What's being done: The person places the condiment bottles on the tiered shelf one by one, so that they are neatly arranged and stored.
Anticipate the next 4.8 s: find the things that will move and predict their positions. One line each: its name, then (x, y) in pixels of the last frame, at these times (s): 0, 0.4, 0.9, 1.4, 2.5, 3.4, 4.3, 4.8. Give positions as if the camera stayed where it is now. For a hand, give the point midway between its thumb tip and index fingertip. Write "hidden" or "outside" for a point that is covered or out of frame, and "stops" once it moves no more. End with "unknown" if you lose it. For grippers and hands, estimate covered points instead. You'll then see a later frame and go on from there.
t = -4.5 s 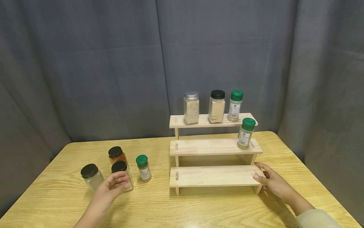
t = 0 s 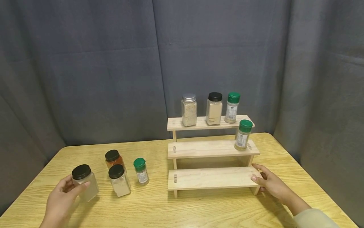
black-lidded jar of gray-beige powder: (85, 182) (83, 179) (84, 176) (87, 172) (120, 168) (161, 158) (185, 151) (194, 146)
left hand: (87, 175) (85, 171) (86, 167) (91, 164) (122, 160) (161, 152) (183, 144) (192, 139)

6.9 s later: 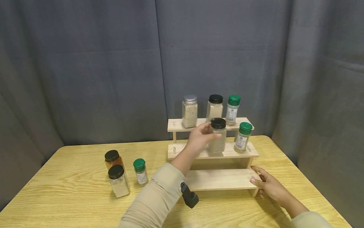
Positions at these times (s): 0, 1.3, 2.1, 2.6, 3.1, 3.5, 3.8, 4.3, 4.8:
left hand: (216, 127) (221, 131) (214, 134) (200, 141) (190, 145) (177, 149) (168, 154) (156, 159) (144, 164)

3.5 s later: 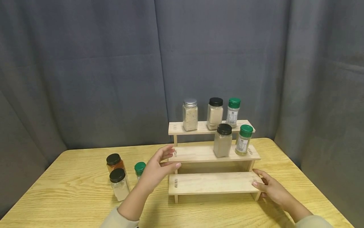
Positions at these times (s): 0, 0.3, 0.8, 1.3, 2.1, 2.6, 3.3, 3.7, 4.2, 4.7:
left hand: (178, 151) (168, 156) (156, 162) (145, 167) (126, 169) (119, 169) (125, 172) stops

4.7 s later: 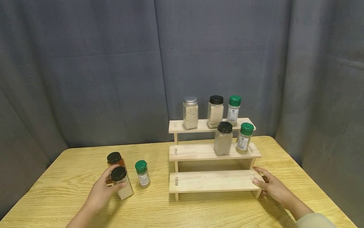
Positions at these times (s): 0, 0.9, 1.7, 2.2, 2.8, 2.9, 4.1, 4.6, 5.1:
black-lidded jar of cream powder: (122, 183) (119, 179) (131, 175) (142, 169) (156, 162) (157, 161) (173, 146) (178, 142) (181, 141)
left hand: (127, 169) (125, 164) (135, 161) (145, 156) (158, 148) (159, 148) (174, 133) (178, 131) (182, 129)

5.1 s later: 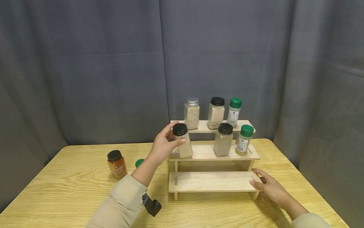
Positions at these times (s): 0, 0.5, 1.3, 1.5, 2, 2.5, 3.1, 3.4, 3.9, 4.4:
black-lidded jar of cream powder: (183, 141) (187, 141) (194, 141) stops
left hand: (183, 129) (188, 130) (195, 130) (196, 130) (196, 130) (191, 129) (177, 135) (168, 140) (153, 144) (139, 148)

